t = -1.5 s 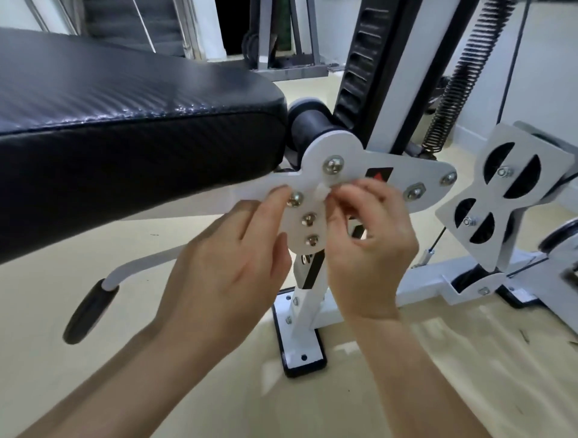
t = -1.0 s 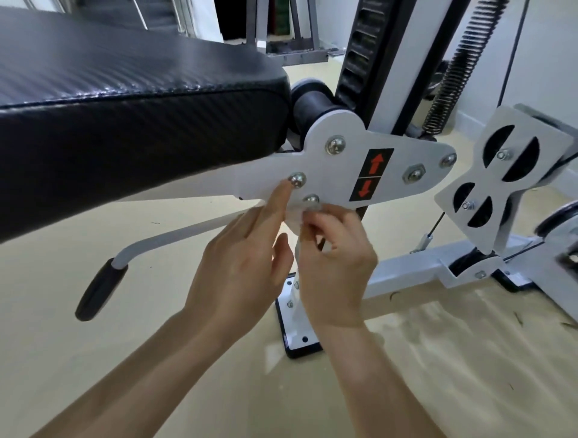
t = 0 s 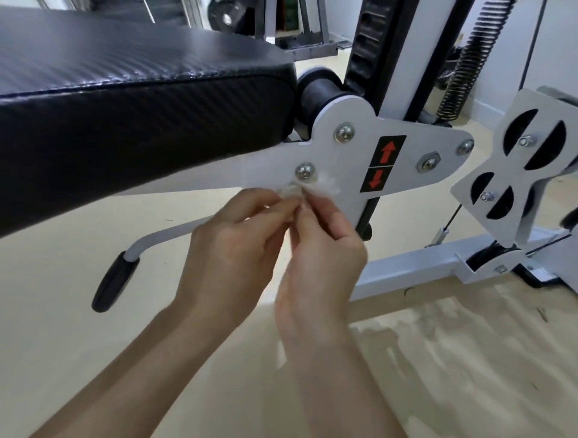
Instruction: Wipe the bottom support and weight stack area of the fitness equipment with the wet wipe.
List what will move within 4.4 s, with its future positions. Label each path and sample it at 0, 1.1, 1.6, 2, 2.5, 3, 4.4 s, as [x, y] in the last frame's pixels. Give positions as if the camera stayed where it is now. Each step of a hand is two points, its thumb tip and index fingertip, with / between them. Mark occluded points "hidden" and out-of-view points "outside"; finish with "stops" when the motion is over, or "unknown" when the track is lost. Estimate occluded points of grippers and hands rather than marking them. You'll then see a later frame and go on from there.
white wet wipe: [307, 189] [276, 157] [304, 149] [327, 142] [358, 133] [410, 146] [430, 119]
left hand: [276, 218]/[292, 200] [252, 171]/[248, 179] [226, 154]/[217, 191] [299, 152]/[290, 183] [340, 104]/[335, 117] [385, 164]/[397, 149] [390, 150]/[384, 173]
right hand: [297, 204]/[299, 188] [277, 203]/[273, 177] [306, 223]/[299, 209] [294, 200]/[294, 196] [368, 174]/[365, 157] [409, 153]/[414, 148] [426, 143]/[423, 130]

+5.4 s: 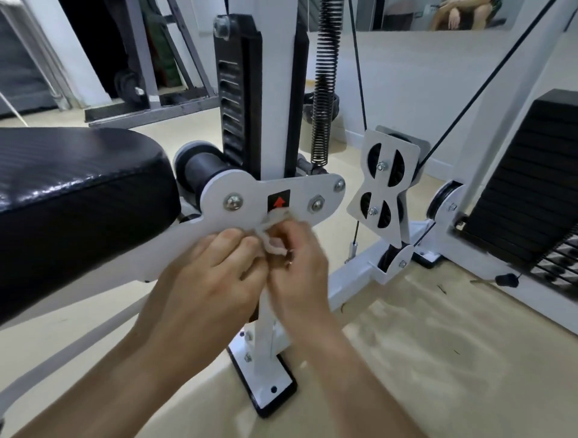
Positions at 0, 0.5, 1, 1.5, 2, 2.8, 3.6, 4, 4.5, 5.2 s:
white wet wipe: [273, 232] [263, 184] [276, 55] [279, 31] outside outside outside outside outside outside
left hand: [246, 247]/[257, 259] [228, 238]/[256, 226] [242, 183]/[265, 153] [255, 124]/[254, 50] [256, 113]/[249, 29] [247, 16]/outside outside outside outside outside
right hand: [279, 236]/[273, 232] [270, 197]/[260, 191] [283, 109]/[264, 87] [286, 70]/[264, 63] outside outside outside outside outside outside

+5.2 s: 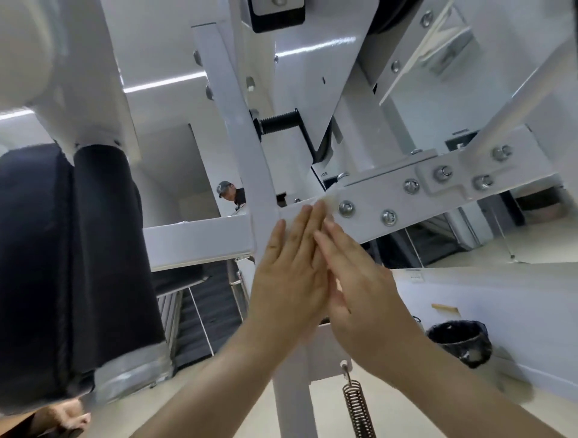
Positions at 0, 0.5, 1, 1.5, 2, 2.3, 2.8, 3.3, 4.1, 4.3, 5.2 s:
white wet wipe: [322, 206] [310, 234] [343, 351] [335, 336] outside outside outside outside outside outside outside
left hand: [325, 259]/[316, 214] [302, 293]/[297, 240] [336, 363]/[330, 308] [310, 348]/[326, 326] outside outside outside outside outside outside outside
right hand: [338, 285]/[315, 225] [359, 335]/[334, 268] [355, 381]/[336, 318] [348, 422]/[337, 339] outside outside outside outside outside outside outside

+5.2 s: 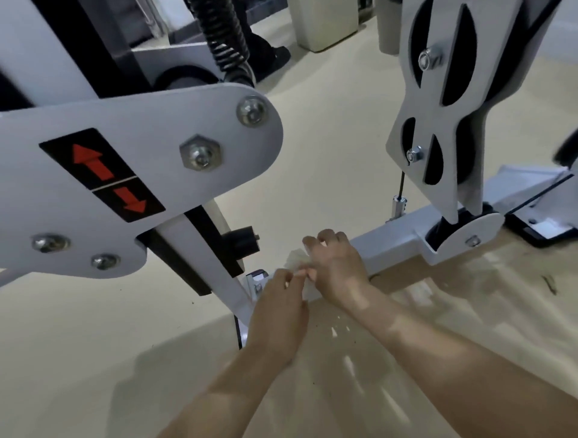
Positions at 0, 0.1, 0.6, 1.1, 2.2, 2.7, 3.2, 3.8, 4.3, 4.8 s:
white wet wipe: [299, 265] [309, 258] [360, 235] [325, 240] [376, 248] [386, 203] [404, 128] [444, 49] [490, 20] [433, 1]
left hand: [304, 295]/[306, 262] [321, 292]/[312, 255] [369, 276]/[359, 242] [316, 282]/[320, 255] [355, 267]/[366, 241] unknown
right hand: [310, 262]/[307, 238] [317, 261]/[312, 236] [396, 279]/[384, 257] [402, 289]/[388, 261] [411, 286]/[408, 269] unknown

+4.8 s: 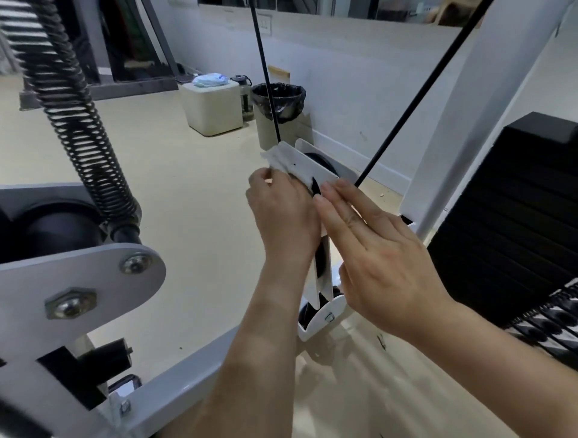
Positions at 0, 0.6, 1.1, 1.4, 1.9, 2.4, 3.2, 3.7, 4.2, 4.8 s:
white wet wipe: [284, 163] [310, 174] [276, 156] [289, 158] [281, 224] [297, 245] [274, 240] [289, 255] [311, 307] [293, 282]
left hand: [292, 178]/[286, 174] [308, 180]/[285, 150] [278, 174]/[269, 145] [305, 187]/[300, 166] [296, 235]/[293, 221] [302, 239]/[303, 233] [276, 238]/[278, 236] [298, 263]/[300, 259] [311, 307]/[311, 299] [301, 272]/[296, 261]
right hand: [349, 246]/[324, 190] [354, 194]/[359, 173] [321, 229]/[315, 190] [334, 239]/[331, 183] [334, 237]/[327, 186] [349, 287]/[324, 245] [336, 298]/[309, 245] [338, 299]/[310, 250] [334, 326]/[310, 294] [309, 273]/[317, 278]

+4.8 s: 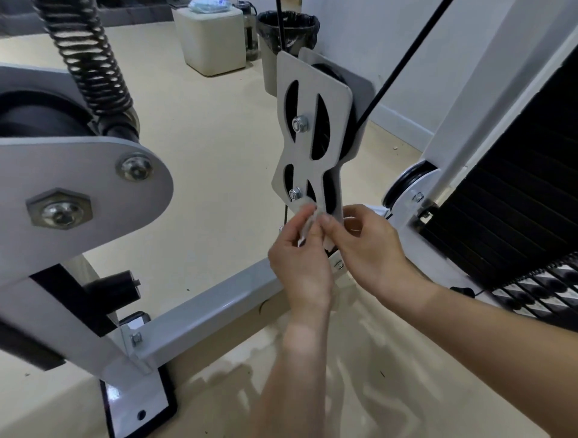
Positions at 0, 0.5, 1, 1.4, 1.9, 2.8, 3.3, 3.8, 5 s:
white wet wipe: [308, 223] [295, 167] [288, 194] [293, 205] [310, 228] [335, 275] [356, 298] [344, 287] [326, 281]
left hand: [316, 213]/[313, 200] [291, 164]/[290, 158] [292, 185]/[290, 180] [300, 202]/[305, 194] [313, 220]/[315, 213] [307, 279]/[299, 272] [318, 281]/[321, 288] [327, 273]/[329, 282] [321, 307]/[331, 280]
right hand: [326, 214]/[334, 220] [332, 247]/[317, 195] [334, 235]/[318, 191] [342, 235]/[318, 196] [367, 255]/[325, 218] [370, 262]/[374, 263] [393, 282]/[395, 286] [368, 283]/[375, 274] [316, 295]/[319, 276]

